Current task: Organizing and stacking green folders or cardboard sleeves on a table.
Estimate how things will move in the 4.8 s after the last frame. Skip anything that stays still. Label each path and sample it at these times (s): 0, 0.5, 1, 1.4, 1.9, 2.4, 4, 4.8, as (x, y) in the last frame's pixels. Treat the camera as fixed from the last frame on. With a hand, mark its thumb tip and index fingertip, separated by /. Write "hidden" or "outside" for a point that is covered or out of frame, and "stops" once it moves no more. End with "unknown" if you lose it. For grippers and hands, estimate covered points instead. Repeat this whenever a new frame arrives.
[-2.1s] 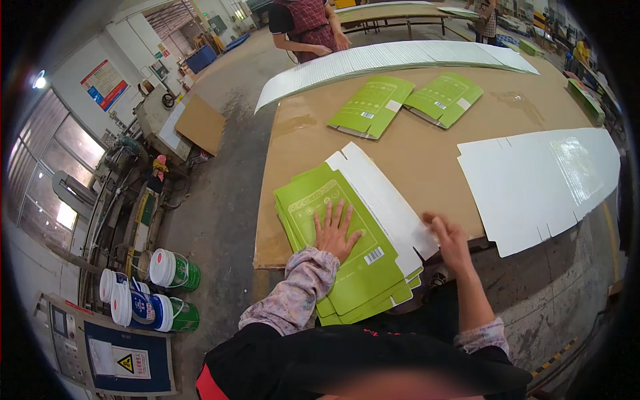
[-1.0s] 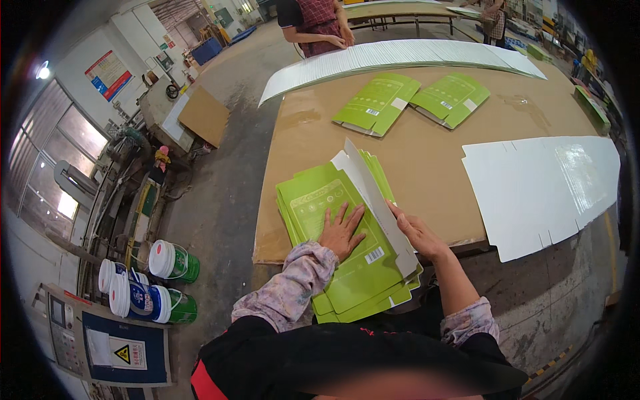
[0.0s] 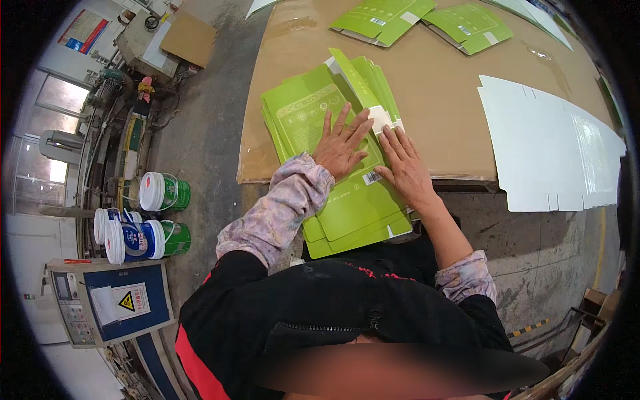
green and white cardboard sleeve: (555, 150) (555, 150) (555, 150) (555, 150) (555, 150) (555, 150) (388, 93) (366, 150)
left hand: (369, 153)/(368, 118) (372, 144)/(368, 114) (374, 128)/(360, 98) (374, 118)/(358, 92) (370, 100)/(351, 76) (376, 108)/(349, 79) (321, 75)/(339, 69) (339, 132)/(330, 103)
right hand: (376, 169)/(384, 135) (374, 172)/(383, 139) (374, 175)/(384, 139) (375, 178)/(386, 137) (381, 200)/(394, 159) (409, 217)/(418, 184) (487, 149)/(464, 152) (392, 194)/(391, 201)

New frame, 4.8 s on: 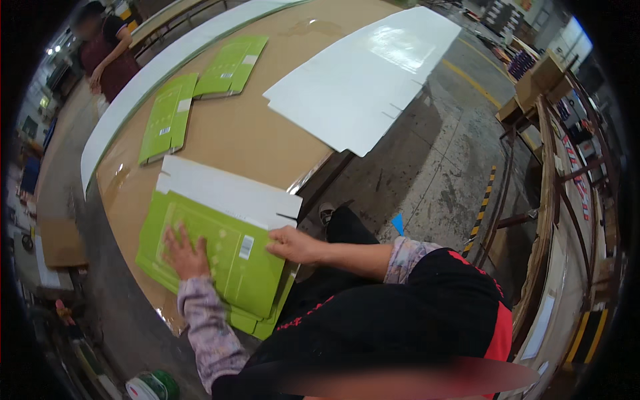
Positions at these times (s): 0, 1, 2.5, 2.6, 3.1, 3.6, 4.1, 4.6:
green and white cardboard sleeve: (220, 238) (220, 248) (215, 260) (214, 260) (214, 260) (214, 260) hidden hidden
green and white cardboard sleeve: (365, 80) (365, 80) (365, 80) (365, 80) (357, 75) (282, 99) (206, 238) (218, 245)
left hand: (200, 240)/(177, 225) (249, 244)/(230, 217) (239, 226)/(210, 212) (241, 227)/(209, 212) (239, 228)/(221, 216) (231, 224)/(220, 217) (140, 267)/(134, 252) (218, 238)/(199, 219)
right hand: (264, 248)/(271, 252) (271, 167)/(248, 186) (302, 210)/(292, 180) (328, 172)/(322, 138) (361, 136)/(353, 129) (332, 117)/(321, 119) (269, 220)/(263, 227) (279, 221)/(285, 228)

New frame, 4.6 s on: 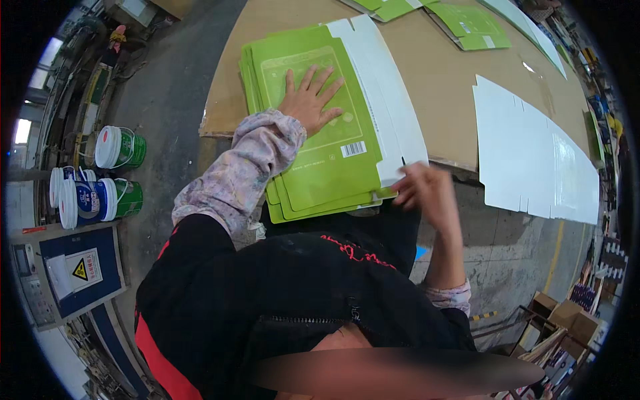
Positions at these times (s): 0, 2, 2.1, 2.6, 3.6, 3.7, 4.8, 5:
left hand: (339, 110)/(343, 81) (363, 102)/(363, 79) (363, 102)/(363, 79) (367, 134)/(373, 112) (363, 74)/(348, 54) (364, 73)/(348, 53) (321, 47)/(299, 15) (314, 45)/(288, 19)
right hand: (409, 166)/(401, 173) (346, 183)/(375, 141) (346, 183)/(375, 141) (481, 178)/(501, 160) (356, 150)/(379, 116) (356, 151)/(379, 118) (387, 141)/(406, 111) (465, 157)/(491, 142)

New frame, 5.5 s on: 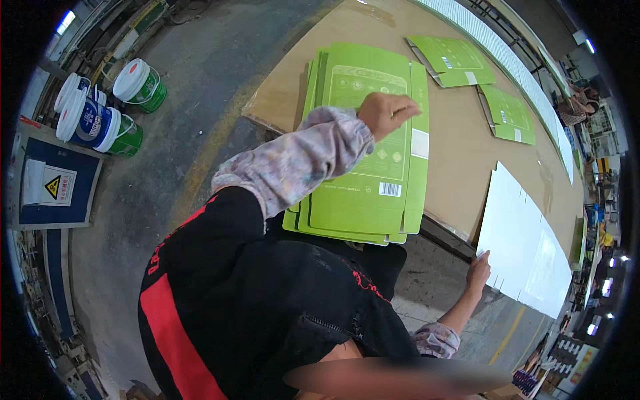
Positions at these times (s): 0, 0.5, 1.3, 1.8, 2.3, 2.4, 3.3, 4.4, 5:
green and white cardboard sleeve: (524, 242) (523, 224) (392, 143) (376, 148) (376, 150) (371, 148) (371, 146) (359, 148) (358, 150)
left hand: (416, 110)/(414, 109) (396, 154)/(405, 145) (347, 73)/(320, 39) (374, 129)/(388, 108) (377, 154)/(395, 130) (377, 153)/(395, 130) (404, 133)/(402, 108) (398, 110)/(404, 98) (396, 109)/(402, 94)
right hand: (474, 261)/(487, 253) (524, 248)/(525, 239) (405, 201)/(396, 203) (420, 223)/(409, 219) (425, 187)/(431, 164) (396, 188)/(417, 161) (360, 192)/(392, 165) (387, 134)/(406, 117) (380, 123)/(404, 109)

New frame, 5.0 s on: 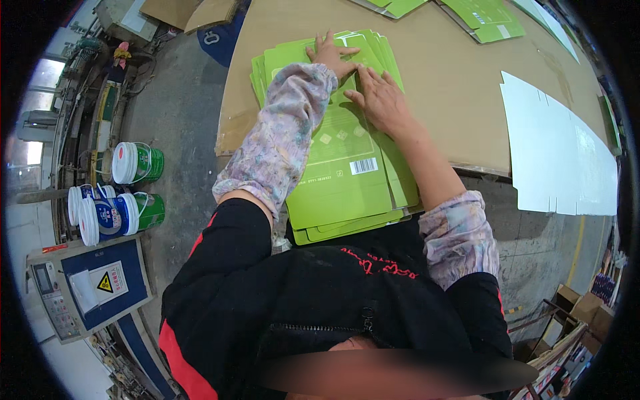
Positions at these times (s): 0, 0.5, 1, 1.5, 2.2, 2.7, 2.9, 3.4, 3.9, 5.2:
left hand: (360, 67)/(357, 49) (363, 56)/(354, 48) (363, 73)/(357, 49) (350, 39)/(353, 46) (341, 31)/(341, 34) (336, 34)/(337, 31) (338, 34)/(337, 30) (320, 15)/(324, 20) (114, 300)/(101, 266) (414, 120)/(400, 66)
right hand: (345, 94)/(364, 65) (355, 177)/(375, 132) (364, 222)/(384, 174) (372, 169)/(384, 127) (349, 64)/(360, 47) (342, 80)/(356, 48) (355, 123)/(365, 83) (489, 192)/(473, 186) (503, 197)/(482, 176) (509, 189)/(534, 178)

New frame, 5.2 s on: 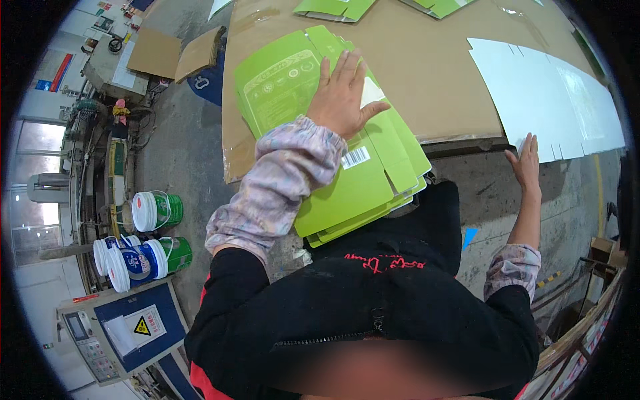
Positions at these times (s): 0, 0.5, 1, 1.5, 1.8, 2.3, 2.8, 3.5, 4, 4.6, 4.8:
green and white cardboard sleeve: (548, 102) (547, 99) (564, 107) (540, 74) (440, 81) (349, 88) (345, 125) (338, 131) (347, 129) (341, 133) (340, 134)
left hand: (387, 107)/(362, 63) (378, 121)/(356, 85) (372, 121)/(355, 85) (404, 92)/(377, 38) (352, 47)/(396, 54) (239, 122)/(262, 105) (288, 134)/(267, 100) (332, 145)/(329, 112) (334, 142)/(334, 111) (337, 142)/(335, 111) (339, 145)/(338, 116)
right hand: (510, 151)/(531, 132) (517, 152)/(529, 136) (549, 120)/(547, 114) (596, 132)/(568, 103) (509, 128)/(480, 118) (374, 163)/(385, 173) (358, 188)/(359, 195) (394, 103)/(384, 110) (388, 101)/(378, 92) (374, 111)/(354, 95) (378, 111)/(360, 96)

